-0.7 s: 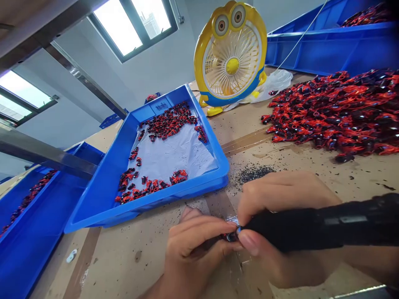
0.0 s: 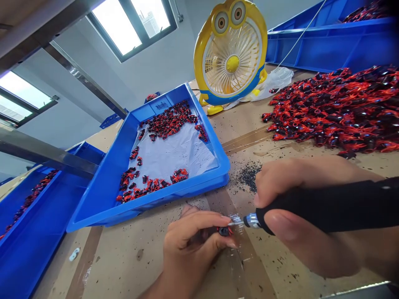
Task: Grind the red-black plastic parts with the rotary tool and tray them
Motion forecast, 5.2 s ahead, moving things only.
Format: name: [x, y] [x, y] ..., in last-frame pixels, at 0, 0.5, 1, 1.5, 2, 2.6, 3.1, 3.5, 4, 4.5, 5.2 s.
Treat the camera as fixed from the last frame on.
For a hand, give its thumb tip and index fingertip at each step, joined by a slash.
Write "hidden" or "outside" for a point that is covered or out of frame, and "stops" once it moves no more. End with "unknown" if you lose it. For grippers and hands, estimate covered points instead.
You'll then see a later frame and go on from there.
black rotary tool: [321, 208] [322, 216] [316, 217] [301, 221] [307, 233] [309, 227] [320, 222] [316, 223] [301, 219] [300, 219] [299, 210]
left hand: [243, 233]/[231, 227] [243, 232]/[230, 225] [243, 231]/[232, 221] [236, 223]/[236, 227] [235, 228]/[230, 225] [234, 227]/[231, 224] [231, 226]/[227, 224] [232, 224]/[227, 221] [229, 224]/[229, 222] [224, 222]/[224, 221] [223, 220]/[224, 219]
right hand: [252, 215]/[258, 212] [260, 204]/[273, 214] [249, 213]/[258, 220] [245, 218]/[248, 225] [249, 221]/[252, 229] [248, 218]/[250, 223] [265, 214]/[264, 225] [255, 215]/[258, 223] [243, 215]/[247, 220] [242, 213]/[245, 219] [237, 210]/[243, 212]

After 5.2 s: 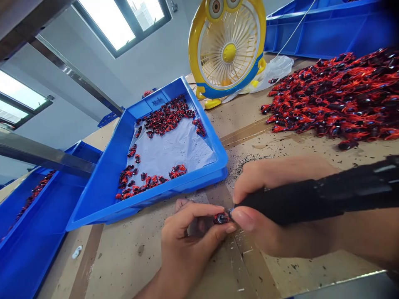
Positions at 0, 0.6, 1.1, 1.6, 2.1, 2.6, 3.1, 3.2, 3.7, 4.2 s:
black rotary tool: [299, 202] [304, 205] [305, 211] [317, 202] [312, 205] [312, 208] [311, 214] [309, 216] [298, 210] [303, 201]
left hand: [222, 215]/[223, 213] [219, 215]/[217, 211] [223, 216]/[222, 217] [228, 217]/[218, 216] [220, 214]/[217, 219] [229, 218]/[221, 214] [230, 216]/[224, 217] [228, 217]/[224, 217] [226, 216]/[224, 216] [223, 211]/[223, 215]
right hand: [234, 204]/[241, 206] [231, 207]/[241, 200] [244, 202]/[249, 211] [254, 190]/[257, 200] [252, 195]/[257, 205] [249, 203]/[261, 207] [245, 211]/[256, 212] [233, 214]/[245, 208] [237, 209]/[244, 211] [237, 198]/[249, 201]

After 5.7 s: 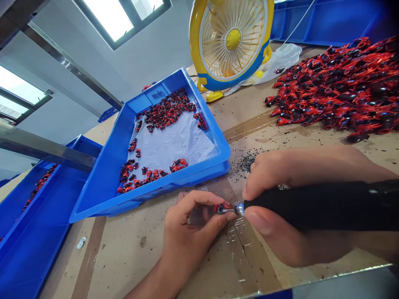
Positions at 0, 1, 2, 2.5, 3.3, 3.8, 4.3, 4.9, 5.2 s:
black rotary tool: [312, 206] [292, 196] [303, 186] [328, 187] [302, 196] [307, 192] [297, 194] [331, 191] [318, 196]
red-black plastic part: [220, 208] [223, 210] [226, 213] [223, 212] [225, 212] [227, 211] [227, 215] [221, 213] [222, 212]
left hand: [224, 208]/[225, 207] [223, 206]/[227, 206] [228, 208]/[231, 210] [235, 209]/[229, 208] [227, 206]/[230, 208] [233, 210]/[231, 211] [232, 210]/[232, 212] [234, 210]/[228, 211] [229, 206]/[228, 209]
right hand: [241, 205]/[254, 204] [232, 201]/[241, 200] [235, 198]/[247, 205] [255, 184]/[267, 198] [239, 199]/[243, 204] [242, 193]/[249, 199] [235, 205]/[243, 211] [247, 197]/[263, 201] [242, 204]/[252, 205]

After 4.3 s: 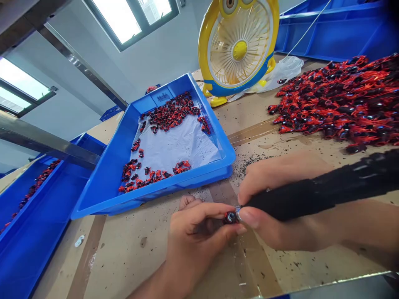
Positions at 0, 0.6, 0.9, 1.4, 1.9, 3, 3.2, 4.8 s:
black rotary tool: [301, 199] [334, 196] [322, 200] [331, 205] [346, 187] [356, 193] [344, 199] hidden
left hand: [235, 213]/[236, 215] [238, 213]/[232, 213] [233, 209]/[232, 212] [230, 211]/[233, 212] [240, 223]/[232, 217] [248, 228]/[236, 223] [254, 232]/[236, 220] outside/[361, 11]
right hand: [241, 207]/[249, 213] [254, 199]/[269, 203] [249, 205]/[258, 207] [246, 206]/[253, 208] [270, 191]/[268, 188] [299, 192]/[279, 194] [275, 211]/[269, 204] unknown

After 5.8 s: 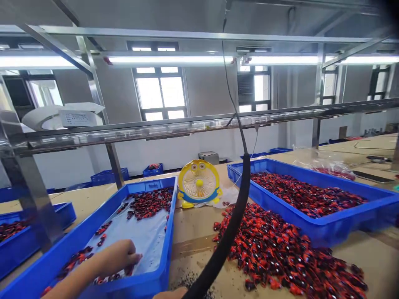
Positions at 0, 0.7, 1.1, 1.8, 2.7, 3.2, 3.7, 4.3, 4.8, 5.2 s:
black rotary tool: hidden hidden hidden [183, 296] outside outside outside outside stops
red-black plastic part: hidden [127, 247] [122, 237] [120, 271] outside outside outside outside outside outside
left hand: [146, 257]/[128, 268] [129, 251]/[135, 245] [124, 236]/[126, 235] [122, 272]/[124, 265] outside outside outside outside outside outside

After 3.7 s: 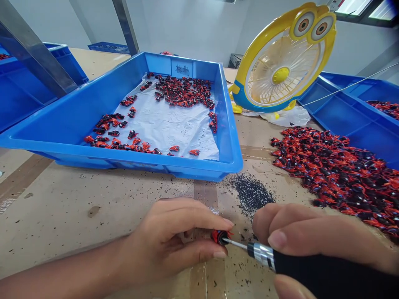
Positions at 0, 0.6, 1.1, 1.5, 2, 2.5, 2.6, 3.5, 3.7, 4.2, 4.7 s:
black rotary tool: [327, 277] [322, 275] [319, 275] [317, 276] [317, 275] [317, 271] [319, 270] [340, 261] [354, 260] [349, 265] [334, 263]
red-black plastic part: [220, 237] [221, 241] [222, 243] [221, 244] [222, 245] [220, 239] stops
left hand: [227, 252]/[241, 233] [226, 255]/[249, 236] [227, 260]/[251, 234] [232, 265]/[241, 242] [232, 264]/[236, 242] [228, 259]/[233, 238] [228, 258]/[235, 238] [233, 259]/[233, 235] [236, 260]/[237, 238] [236, 262]/[237, 236] [235, 258]/[242, 234]
right hand: [268, 279]/[274, 250] [276, 289]/[272, 251] [264, 282]/[264, 249] outside/[265, 254] [251, 281]/[257, 248] [264, 262]/[260, 245] [255, 261]/[260, 248] [291, 268]/[284, 240] [317, 265]/[300, 241] [257, 274]/[275, 230] [266, 250]/[262, 243]

